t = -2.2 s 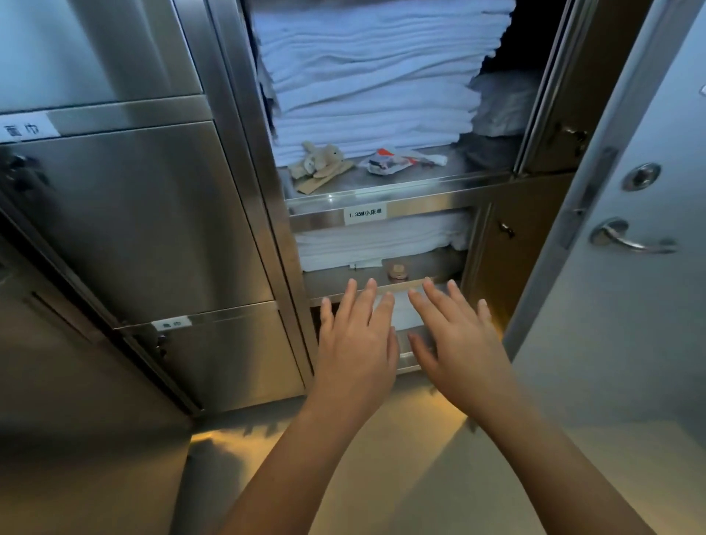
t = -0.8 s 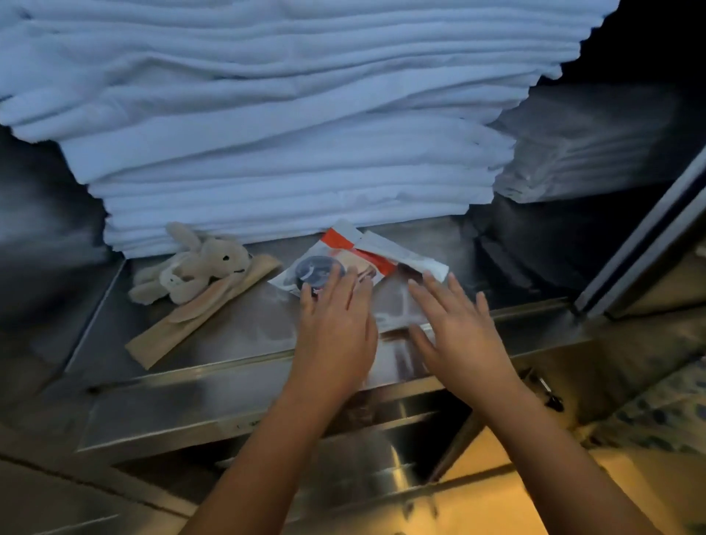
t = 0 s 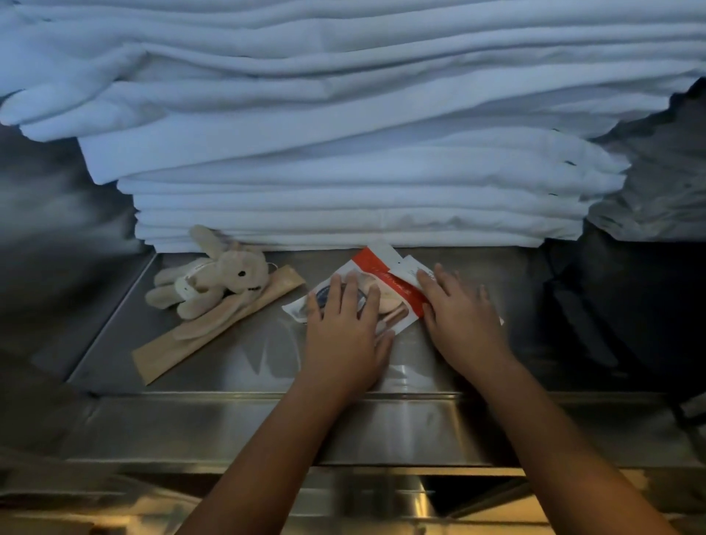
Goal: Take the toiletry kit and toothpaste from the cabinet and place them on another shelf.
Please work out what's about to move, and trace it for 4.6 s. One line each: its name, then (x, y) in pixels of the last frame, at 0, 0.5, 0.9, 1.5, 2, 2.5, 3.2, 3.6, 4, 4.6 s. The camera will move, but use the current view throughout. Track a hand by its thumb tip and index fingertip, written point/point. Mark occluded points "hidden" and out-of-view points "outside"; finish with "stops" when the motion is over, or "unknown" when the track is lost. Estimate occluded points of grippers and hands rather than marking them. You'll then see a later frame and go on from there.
white and orange toiletry kit pouch: (364, 291) (363, 293) (364, 301) (375, 350) (378, 363) (370, 365) (461, 504) outside hidden hidden
white and red toothpaste tube: (425, 280) (440, 290) (442, 303) (435, 319) (424, 345) (475, 388) outside hidden hidden hidden
left hand: (391, 322)/(374, 272) (381, 337)/(374, 275) (356, 341)/(373, 285) (355, 403)/(373, 351) (347, 414)/(378, 350) (319, 440)/(349, 367) outside/(436, 509) outside unknown
right hand: (422, 298)/(419, 264) (448, 323)/(438, 287) (445, 315)/(435, 291) (413, 352)/(427, 303) (421, 380)/(423, 317) (463, 445)/(474, 362) outside unknown

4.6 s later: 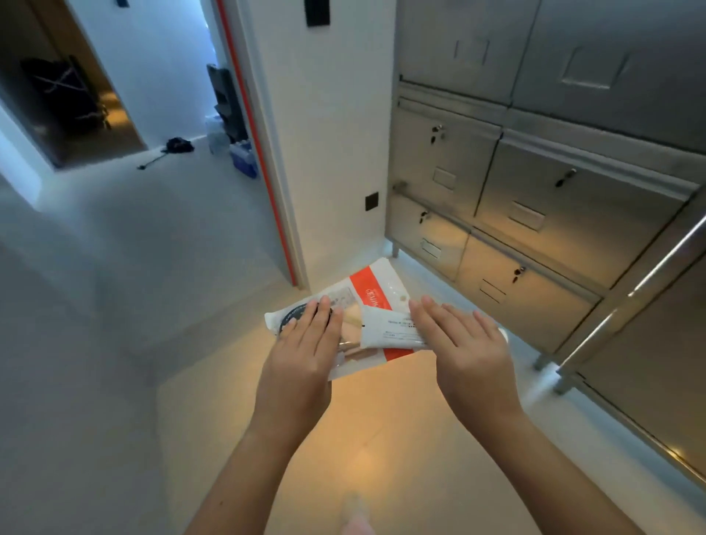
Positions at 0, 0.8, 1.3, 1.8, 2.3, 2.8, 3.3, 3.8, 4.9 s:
white and orange toiletry kit pouch: (346, 320) (500, 201) (702, 196) outside outside outside outside outside outside
white and red toothpaste tube: (421, 331) (558, 212) outside outside outside outside outside outside outside
left hand: (314, 347)/(330, 315) (455, 235)/(484, 201) (625, 235)/(672, 191) outside outside outside outside outside outside
right hand: (434, 332)/(422, 303) (567, 256)/(583, 190) outside outside outside outside outside outside outside

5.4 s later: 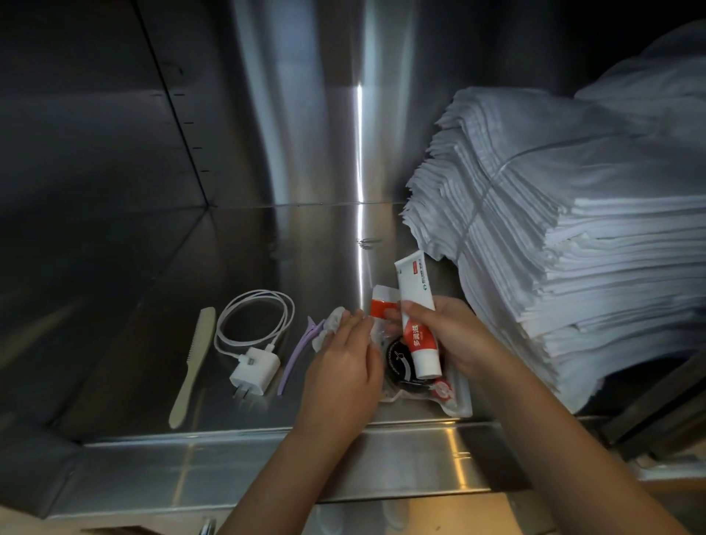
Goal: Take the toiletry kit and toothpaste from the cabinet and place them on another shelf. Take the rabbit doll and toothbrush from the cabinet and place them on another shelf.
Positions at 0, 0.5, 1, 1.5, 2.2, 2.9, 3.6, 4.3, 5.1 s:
white and red toothpaste tube: (418, 314) (375, 331) (374, 336) (374, 336) hidden hidden hidden hidden hidden
left hand: (369, 341)/(371, 313) (383, 345)/(386, 322) (386, 350)/(387, 330) (520, 435)/(527, 384) unknown
right hand: (401, 302)/(394, 302) (408, 324)/(395, 298) (432, 359)/(427, 325) (547, 458)/(582, 407) unknown

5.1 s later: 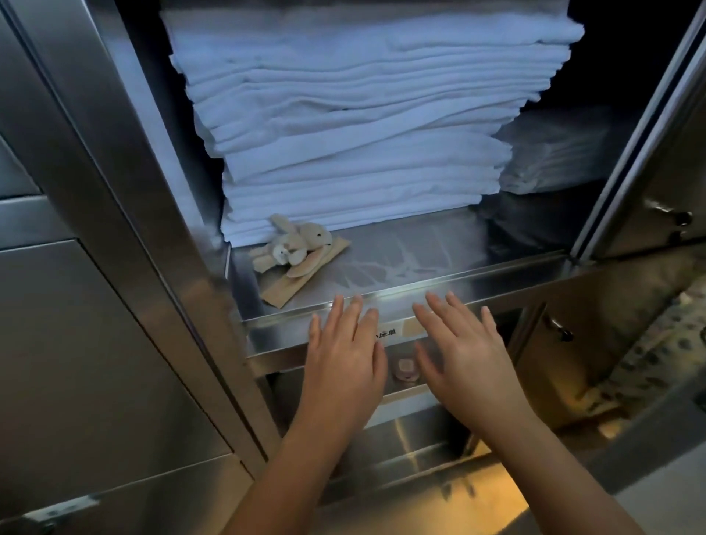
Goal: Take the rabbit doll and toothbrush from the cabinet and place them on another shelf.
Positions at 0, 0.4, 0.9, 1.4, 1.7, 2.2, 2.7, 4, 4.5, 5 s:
plush rabbit doll: (292, 245) (292, 245) (292, 245) (292, 245) (292, 245) (287, 238) (291, 240) (270, 250) (267, 252) (272, 254)
toothbrush in tan paper sleeve: (306, 272) (306, 272) (306, 272) (306, 272) (306, 272) (306, 272) hidden (304, 273) (309, 267) (335, 250)
left hand: (378, 340)/(374, 305) (362, 307)/(356, 281) (341, 267)/(334, 250) (310, 264)/(300, 248) (307, 266)/(297, 248) (308, 265)/(288, 225) (297, 248)/(288, 213) (272, 246)/(260, 225) (270, 267)/(258, 228) (280, 268)/(263, 228)
right hand: (419, 352)/(420, 310) (391, 298)/(390, 267) (365, 261)/(358, 236) (327, 254)/(317, 229) (317, 241)/(298, 223) (308, 223)/(299, 214) (316, 220)/(307, 211) (326, 259)/(313, 255) (326, 257)/(313, 250) (328, 247)/(305, 231)

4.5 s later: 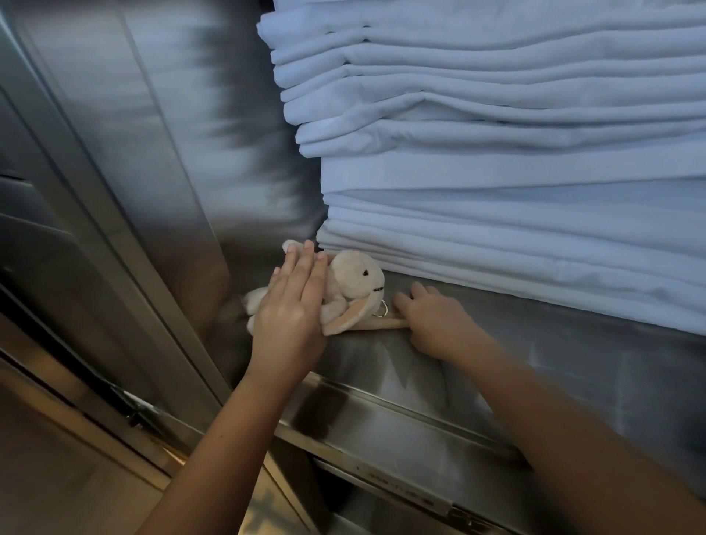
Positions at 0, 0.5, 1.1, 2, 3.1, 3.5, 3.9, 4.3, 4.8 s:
plush rabbit doll: (322, 291) (325, 298) (247, 403) hidden hidden hidden hidden hidden hidden
toothbrush in tan paper sleeve: (381, 323) (421, 319) (408, 403) outside hidden hidden hidden hidden hidden
left hand: (314, 313)/(315, 261) (322, 320)/(318, 266) (270, 420)/(225, 353) unknown
right hand: (409, 320)/(398, 302) (415, 310)/(395, 276) (413, 397)/(369, 340) unknown

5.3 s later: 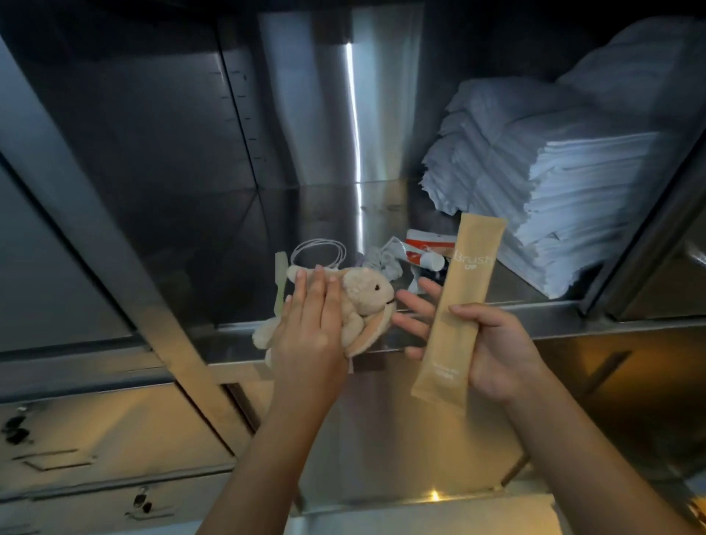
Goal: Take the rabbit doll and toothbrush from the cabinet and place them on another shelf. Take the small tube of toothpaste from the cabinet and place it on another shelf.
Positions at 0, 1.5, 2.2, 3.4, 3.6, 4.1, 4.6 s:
plush rabbit doll: (333, 312) (353, 268) (340, 266) (340, 266) (340, 266) (340, 266) hidden
toothbrush in tan paper sleeve: (460, 310) (415, 233) (400, 247) (403, 241) (403, 241) hidden hidden
left hand: (330, 339)/(327, 284) (388, 266)/(350, 220) (422, 270)/(384, 217) (365, 292)/(339, 263) (346, 321)/(312, 285) outside unknown
right hand: (444, 310)/(413, 283) (399, 225)/(387, 223) (390, 242)/(388, 220) (381, 264)/(361, 245) (357, 309)/(328, 277) outside unknown

